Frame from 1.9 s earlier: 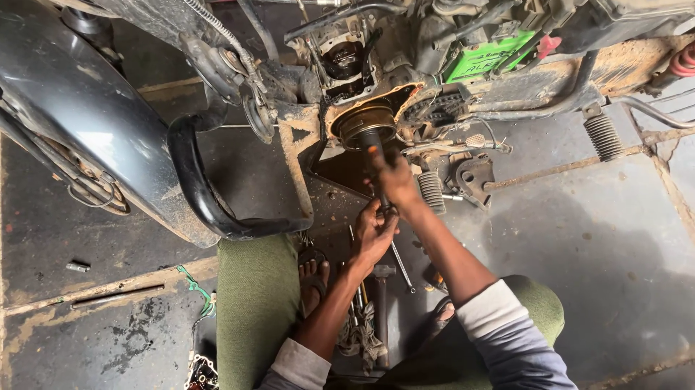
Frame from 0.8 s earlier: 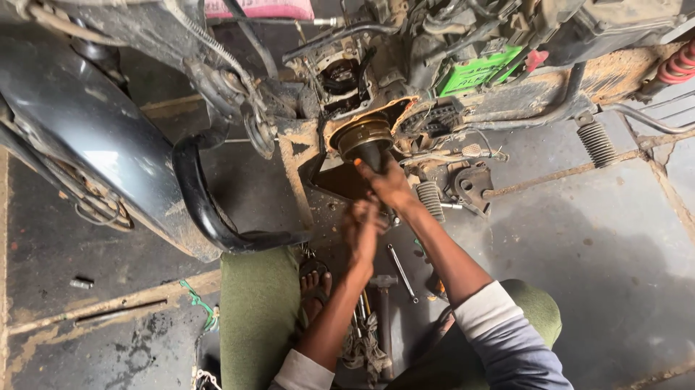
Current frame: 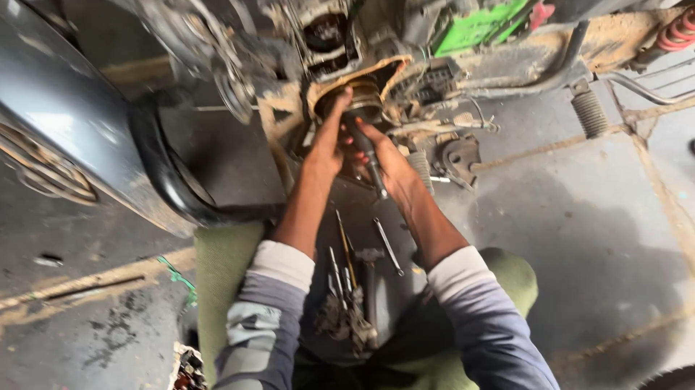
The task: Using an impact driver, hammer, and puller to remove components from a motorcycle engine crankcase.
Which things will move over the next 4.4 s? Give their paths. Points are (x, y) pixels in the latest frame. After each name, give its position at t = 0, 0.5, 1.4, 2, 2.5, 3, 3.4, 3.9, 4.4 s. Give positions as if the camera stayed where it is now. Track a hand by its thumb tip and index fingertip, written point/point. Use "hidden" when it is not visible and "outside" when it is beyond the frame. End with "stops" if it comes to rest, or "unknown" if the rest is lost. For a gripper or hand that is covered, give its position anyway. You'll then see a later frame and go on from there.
black flywheel puller with T-handle: (367, 152) (357, 138) (367, 151) (363, 148) (365, 145) (365, 154) (360, 157) (362, 154) (369, 142)
left hand: (347, 94)/(352, 122) (339, 97)/(344, 116) (340, 96)/(351, 114) (336, 93)/(352, 113) (358, 161)/(358, 172) (389, 195)/(381, 187) (383, 199)/(377, 185) (384, 200)/(375, 185) (391, 204)/(384, 190)
right hand: (360, 120)/(346, 130) (345, 143)/(376, 116) (347, 117)/(352, 120) (358, 112)/(349, 126) (368, 106)/(351, 126) (365, 111)/(353, 130) (360, 121)/(352, 130) (360, 125)/(367, 124) (356, 132)/(384, 116)

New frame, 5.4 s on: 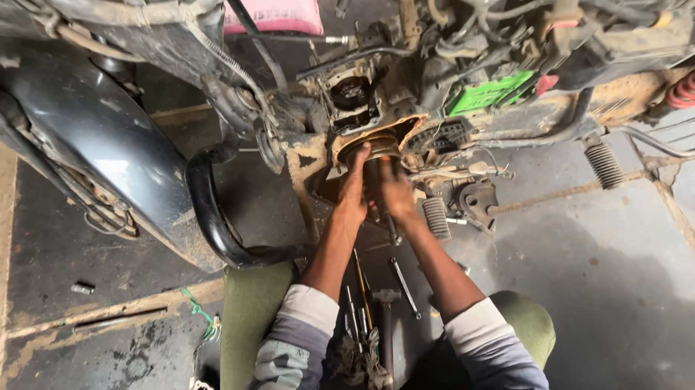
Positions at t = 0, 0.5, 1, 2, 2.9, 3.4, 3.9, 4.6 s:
black flywheel puller with T-handle: (380, 198) (375, 176) (379, 184) (384, 192) (381, 185) (382, 195) (382, 199) (370, 178)
right hand: (382, 162)/(382, 166) (369, 170)/(390, 162) (378, 162)/(382, 173) (387, 160)/(370, 179) (365, 185)/(369, 188) (363, 184)/(367, 182) (366, 176)/(366, 184) (359, 176)/(376, 165)

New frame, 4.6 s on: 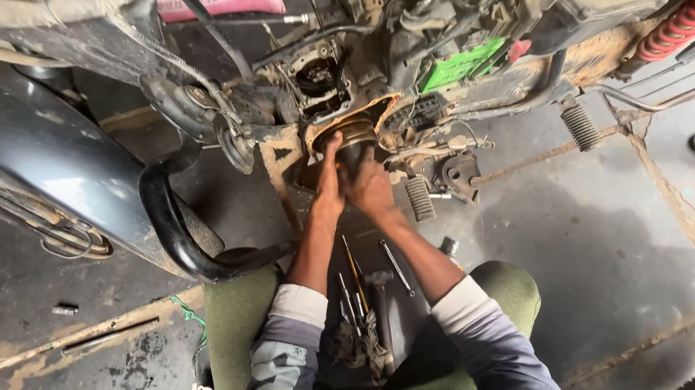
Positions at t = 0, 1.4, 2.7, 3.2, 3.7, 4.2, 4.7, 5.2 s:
black flywheel puller with T-handle: (355, 168) (367, 182) (362, 178) (361, 195) (358, 176) (365, 177) (373, 184) (376, 186)
left hand: (335, 141)/(346, 150) (337, 139)/(347, 154) (343, 140)/(338, 153) (342, 145)/(350, 165) (332, 150)/(345, 160) (354, 141)/(362, 143) (357, 144)/(353, 149) (353, 147)/(352, 152)
right hand: (343, 167)/(360, 154) (346, 169)/(355, 167) (350, 174)/(360, 154) (338, 175)/(344, 175) (349, 177)/(367, 162) (346, 179)/(374, 145) (396, 251)/(385, 228) (396, 281)/(378, 238)

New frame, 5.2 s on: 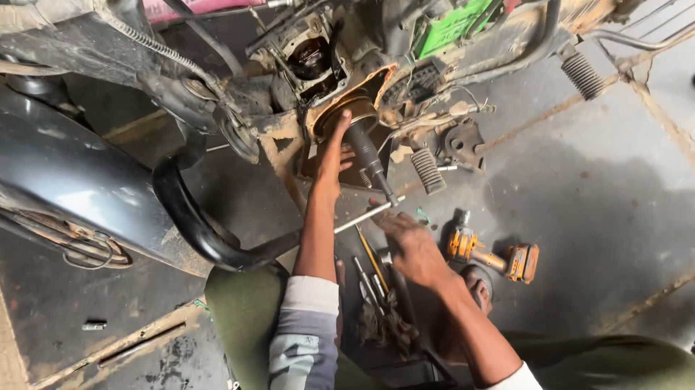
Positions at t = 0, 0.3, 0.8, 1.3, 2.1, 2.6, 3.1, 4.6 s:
right hand: (401, 258)/(379, 218) (386, 265)/(366, 222) (404, 224)/(407, 183) (407, 203)/(403, 190) (393, 243)/(393, 208) (384, 237)/(384, 215) (394, 218)/(399, 200) (401, 220)/(404, 194)

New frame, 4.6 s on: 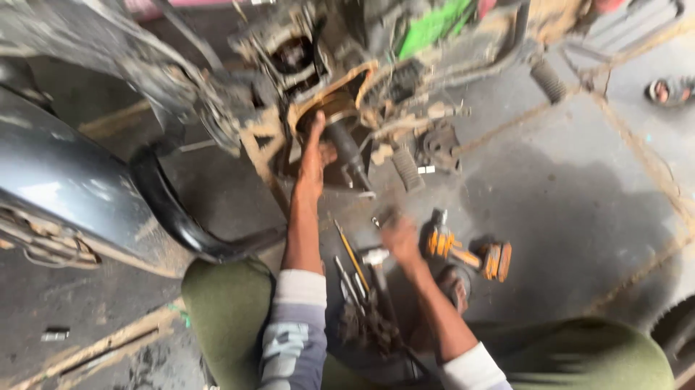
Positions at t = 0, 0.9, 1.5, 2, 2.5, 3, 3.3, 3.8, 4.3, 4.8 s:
left hand: (316, 123)/(325, 126) (316, 122)/(323, 123) (314, 124)/(322, 126) (314, 123)/(322, 126) (315, 123)/(321, 124) (316, 125)/(322, 128) (313, 123)/(319, 122) (324, 124)/(332, 141) (336, 171)/(355, 167) (369, 183)/(367, 168)
right hand: (379, 219)/(383, 194) (351, 239)/(350, 212) (362, 211)/(372, 195) (363, 200)/(360, 194) (362, 201)/(367, 192) (357, 203)/(363, 197) (359, 187)/(353, 203) (358, 192)/(353, 187) (388, 177)/(379, 183) (387, 292)/(395, 284)

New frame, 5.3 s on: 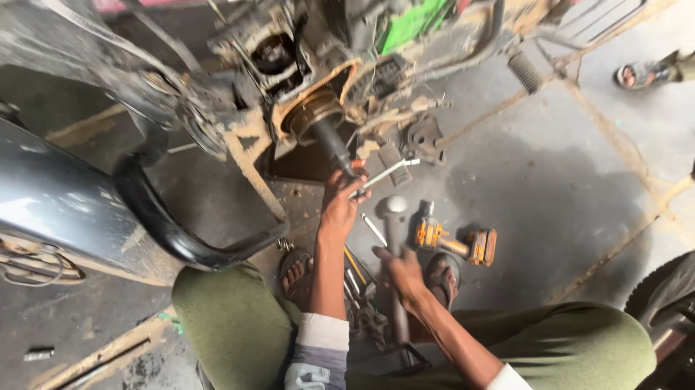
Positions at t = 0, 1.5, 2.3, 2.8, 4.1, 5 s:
steel hammer: (395, 255) (438, 225) (476, 236) hidden (392, 265) (415, 251)
left hand: (364, 181)/(361, 167) (317, 107)/(312, 120) (311, 117)/(313, 123) (314, 113)/(312, 133) (296, 129)/(321, 127) (330, 194)/(355, 198)
right hand: (377, 256)/(382, 259) (415, 215)/(423, 223) (432, 231)/(444, 234) (609, 292)/(613, 258) (381, 269)/(383, 273) (398, 241)/(408, 252)

